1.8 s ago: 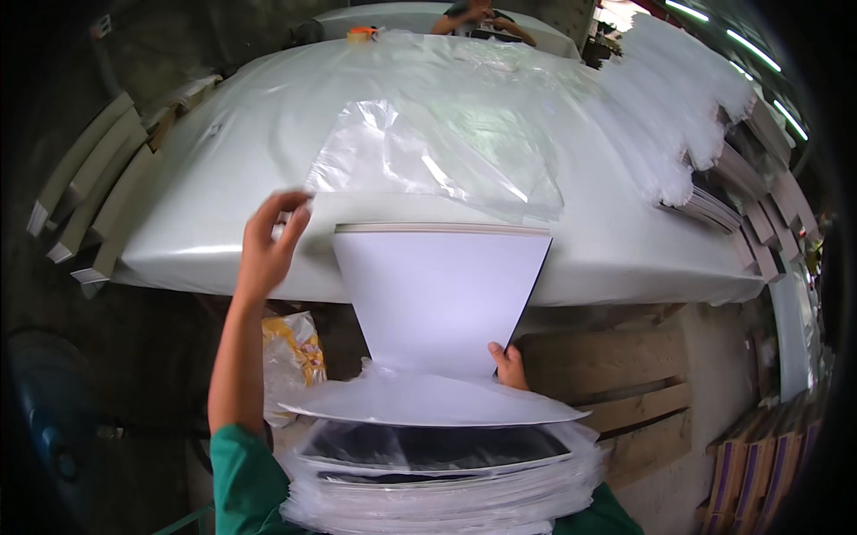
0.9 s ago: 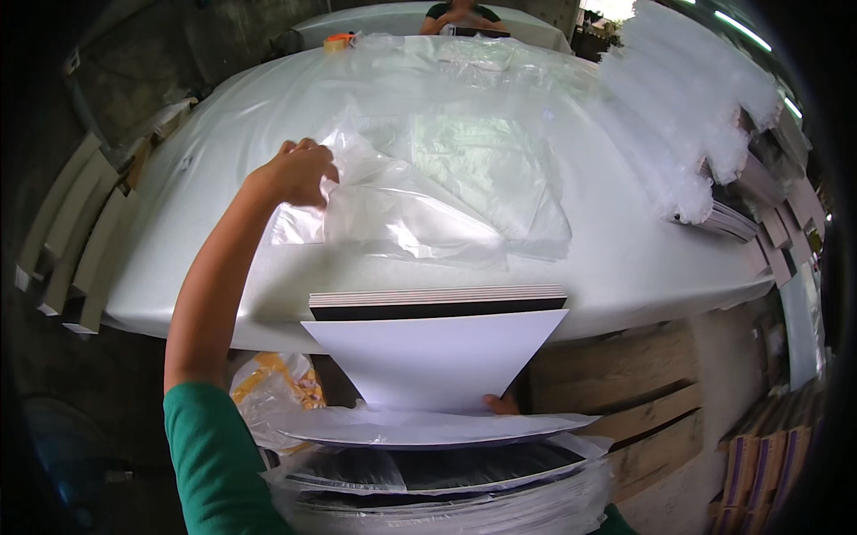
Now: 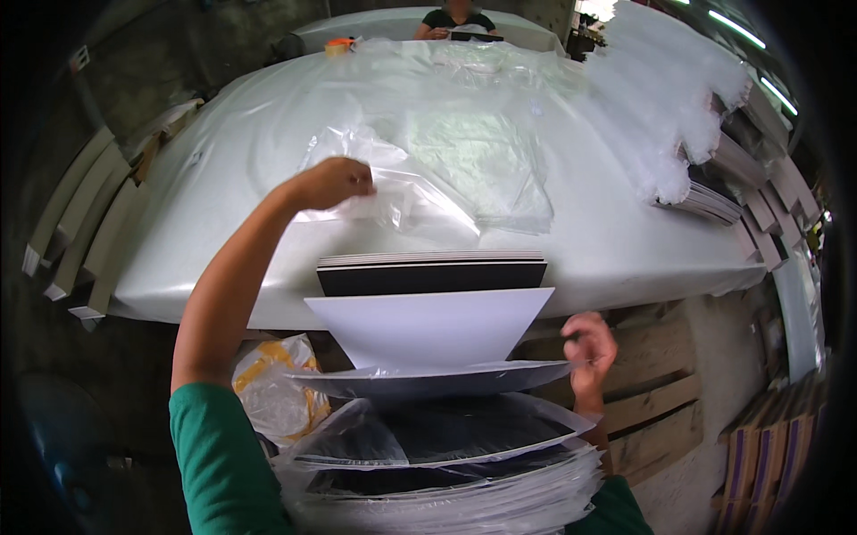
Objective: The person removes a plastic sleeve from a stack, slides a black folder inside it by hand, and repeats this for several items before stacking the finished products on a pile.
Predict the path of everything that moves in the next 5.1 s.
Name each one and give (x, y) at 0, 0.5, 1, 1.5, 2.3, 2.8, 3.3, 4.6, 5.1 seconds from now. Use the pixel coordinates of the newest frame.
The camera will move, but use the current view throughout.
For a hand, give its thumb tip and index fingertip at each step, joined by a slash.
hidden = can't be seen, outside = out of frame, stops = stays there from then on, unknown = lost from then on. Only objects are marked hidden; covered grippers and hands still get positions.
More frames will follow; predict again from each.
clear plastic sleeve: (382, 187) (350, 202) (407, 367) (386, 378) (441, 385) (452, 367) (453, 365) (458, 376) (437, 365)
left hand: (368, 186)/(367, 179) (376, 193)/(399, 173) (354, 302)/(378, 320) (349, 307)/(359, 329) (447, 374)/(445, 340) (441, 350)/(434, 347) (441, 346)/(438, 342) (448, 395)/(439, 396) (362, 351)/(378, 343)
right hand: (568, 348)/(572, 327) (433, 380)/(495, 265) (516, 398)/(503, 300) (455, 365)/(443, 310) (479, 324)/(449, 331) (495, 329)/(484, 325) (473, 342)/(468, 328) (493, 345)/(482, 350) (555, 360)/(543, 355)

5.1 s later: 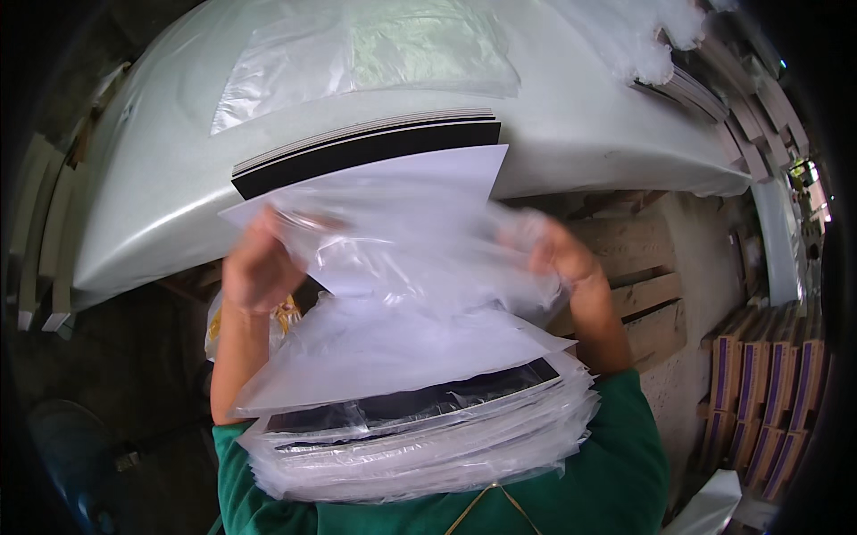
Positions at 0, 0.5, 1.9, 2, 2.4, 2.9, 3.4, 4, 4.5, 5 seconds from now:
clear plastic sleeve: (402, 254) (373, 278) (401, 341) (387, 351) (374, 321) (399, 371) stops
clear plastic sleeve: hidden hidden (551, 333) (544, 342) (529, 336) (555, 261) (439, 275) (408, 277) (469, 257) (362, 295)
black and white board: (382, 214) (382, 214) (401, 345) (385, 355) (372, 323) (399, 371) stops
left hand: (310, 250)/(329, 239) (250, 304)/(252, 274) (315, 302)/(326, 292) (311, 303)/(322, 294) (316, 288)/(316, 289) (272, 278)/(275, 271) (395, 243)/(391, 239) (356, 245)/(374, 262) (360, 338)/(370, 321) (276, 329)/(305, 312)
right hand: (540, 237)/(525, 232) (530, 202)/(548, 220) (470, 278)/(463, 274) (464, 278)/(456, 275) (458, 272)/(452, 272) (543, 189)/(482, 187) (422, 225)/(408, 221) (451, 252)/(460, 242) (570, 180)/(548, 176) (523, 242)/(519, 222)

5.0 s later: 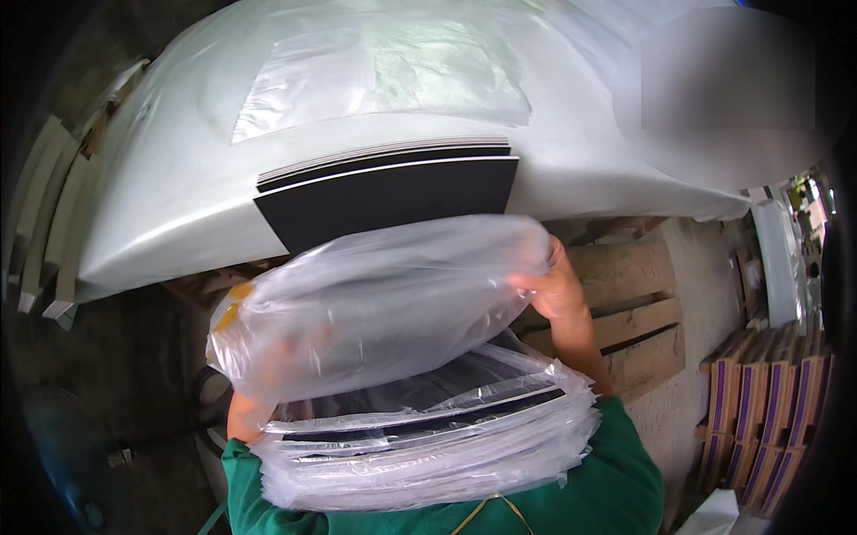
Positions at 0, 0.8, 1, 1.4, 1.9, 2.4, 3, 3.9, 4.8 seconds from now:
clear plastic sleeve: (382, 305) (404, 311) (417, 321) (418, 346) (395, 334) (373, 320) (375, 313) (424, 353) (424, 353)
clear plastic sleeve: hidden hidden hidden hidden (339, 79) (354, 66) (373, 84) (300, 92) (367, 194)
black and white board: (388, 201) (403, 276) (416, 312) (418, 346) (394, 334) (373, 320) (375, 313) (424, 353) (424, 353)
left hand: (294, 332)/(323, 319) (298, 323)/(290, 309) (288, 328)/(299, 313) (336, 310)/(342, 308) (282, 282)/(280, 282) (328, 103)/(332, 89) (307, 64)/(310, 66) (374, 26)/(309, 76) (346, 337)/(343, 338)
right hand: (533, 263)/(530, 244) (540, 266)/(531, 258) (550, 278)/(541, 240) (480, 294)/(477, 287) (469, 297)/(472, 286) (465, 300)/(469, 292) (469, 302)/(471, 293) (521, 269)/(380, 239) (456, 209)/(430, 188)

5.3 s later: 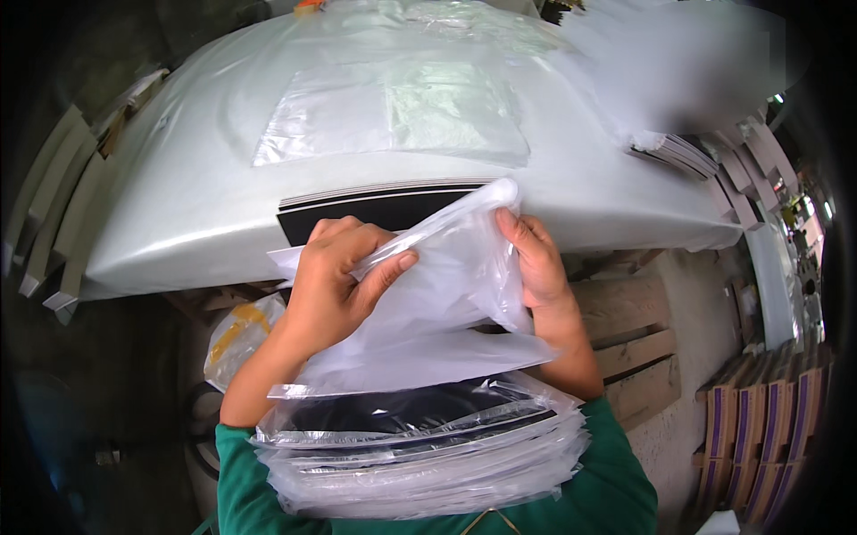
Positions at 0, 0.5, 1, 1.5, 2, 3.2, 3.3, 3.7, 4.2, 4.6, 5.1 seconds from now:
clear plastic sleeve: (442, 261) (448, 254) (442, 278) (447, 291) (437, 307) (445, 305) (424, 298) (422, 316) (451, 317) (412, 309) (400, 313)
black and white board: (388, 281) (388, 281) (388, 281) (388, 281) (388, 281) (388, 281) (388, 281) (388, 281) (388, 281) (388, 281) (400, 305)
left hand: (406, 266)/(393, 255) (407, 245)/(388, 250) (426, 266)/(414, 278) (427, 279)/(424, 281) (424, 288)/(416, 284) (413, 274)/(410, 278) (381, 252)/(394, 266) (328, 268)/(337, 271) (359, 336)/(372, 325) (293, 338)/(307, 259) (303, 338)/(303, 339)
right hand: (504, 210)/(476, 223) (486, 257)/(494, 219) (465, 262)/(449, 268) (456, 271)/(451, 267) (454, 280)/(449, 270) (451, 306)/(449, 304) (443, 327)/(451, 320) (488, 329)/(479, 314) (544, 295)/(535, 301) (531, 277)/(543, 282) (541, 290)/(535, 265)

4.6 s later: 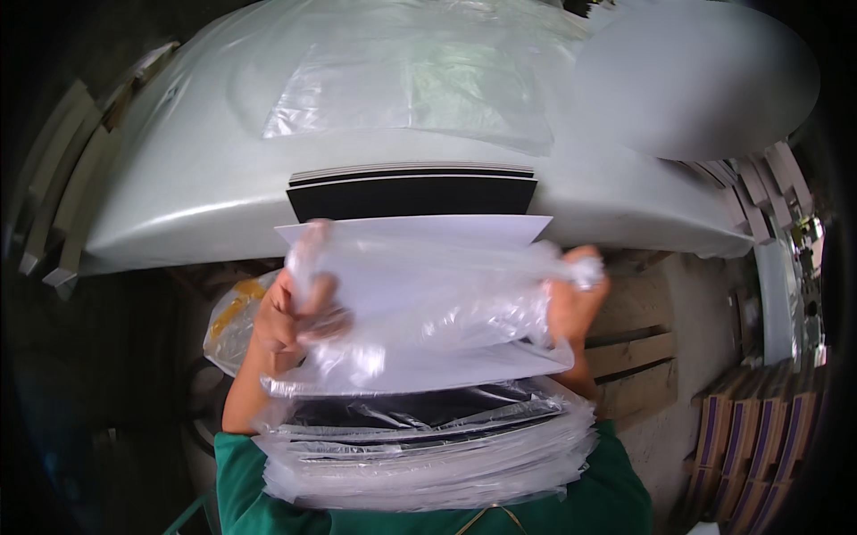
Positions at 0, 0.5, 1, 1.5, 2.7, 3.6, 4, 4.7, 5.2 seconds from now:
clear plastic sleeve: (428, 297) (420, 301) (429, 317) (374, 360) (424, 382) stops
clear plastic sleeve: hidden hidden hidden (519, 327) (489, 276) (499, 287) (494, 283) (475, 313) (417, 249)
black and white board: (415, 254) (423, 291) (429, 317) (372, 359) (424, 382) stops
black and white board: (412, 198) (412, 198) (412, 198) (412, 198) (412, 198) (412, 198) (412, 198) (412, 198) (411, 227)
left hand: (301, 322)/(320, 239) (310, 322)/(310, 322) (334, 311)/(338, 316) (331, 314)/(330, 311) (412, 252)/(415, 254) (402, 238)/(410, 260) (324, 211)/(360, 216) (327, 350)/(337, 341) (299, 238)/(298, 200)
right hand: (549, 271)/(561, 277) (559, 286)/(557, 260) (490, 312)/(483, 312) (543, 272)/(544, 268) (462, 263)/(447, 249) (481, 288)/(474, 284) (517, 315)/(503, 294) (594, 301)/(558, 247) (557, 238)/(540, 189)

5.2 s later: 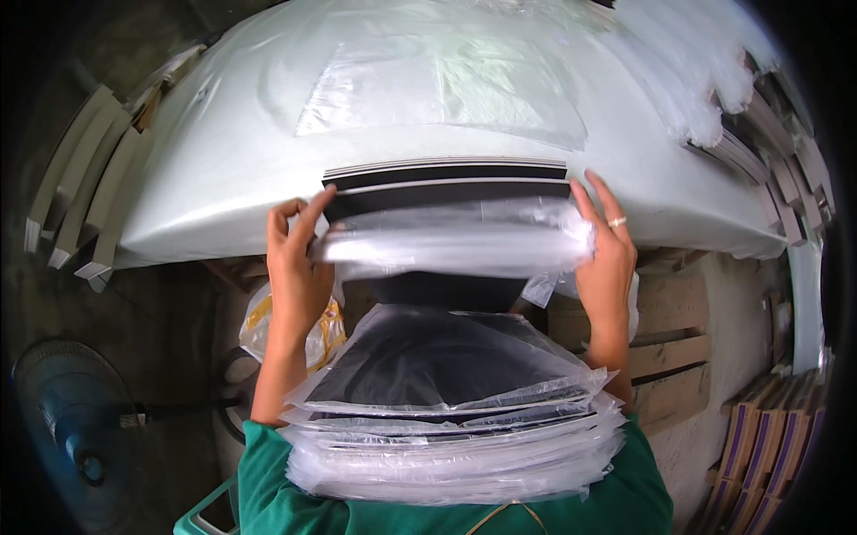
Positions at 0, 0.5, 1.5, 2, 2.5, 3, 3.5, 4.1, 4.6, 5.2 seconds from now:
clear plastic sleeve: (449, 243) (414, 309) (451, 330) (483, 350) (465, 373) stops
clear plastic sleeve: (562, 281) (593, 281) (527, 303) (581, 277) (493, 244) (499, 271) (505, 269) (498, 277) (492, 289) (531, 305)
black and white board: (446, 221) (437, 261) (450, 330) (481, 350) (465, 373) stops
left hand: (333, 232)/(331, 195) (310, 308)/(317, 303) (374, 313)/(375, 315) (375, 361)/(411, 325) (492, 270)/(486, 257) (461, 262)/(454, 264) (467, 267)/(461, 264) (466, 270)/(461, 273) (447, 248)/(456, 260) (434, 359)/(423, 355)
right hand: (592, 233)/(574, 183) (583, 270)/(593, 246) (513, 306)/(513, 306) (572, 262)/(547, 271) (495, 257)/(471, 230) (497, 261)/(486, 243) (498, 252)/(494, 242) (495, 253)/(490, 246) (502, 292)/(502, 284) (622, 243)/(601, 246)

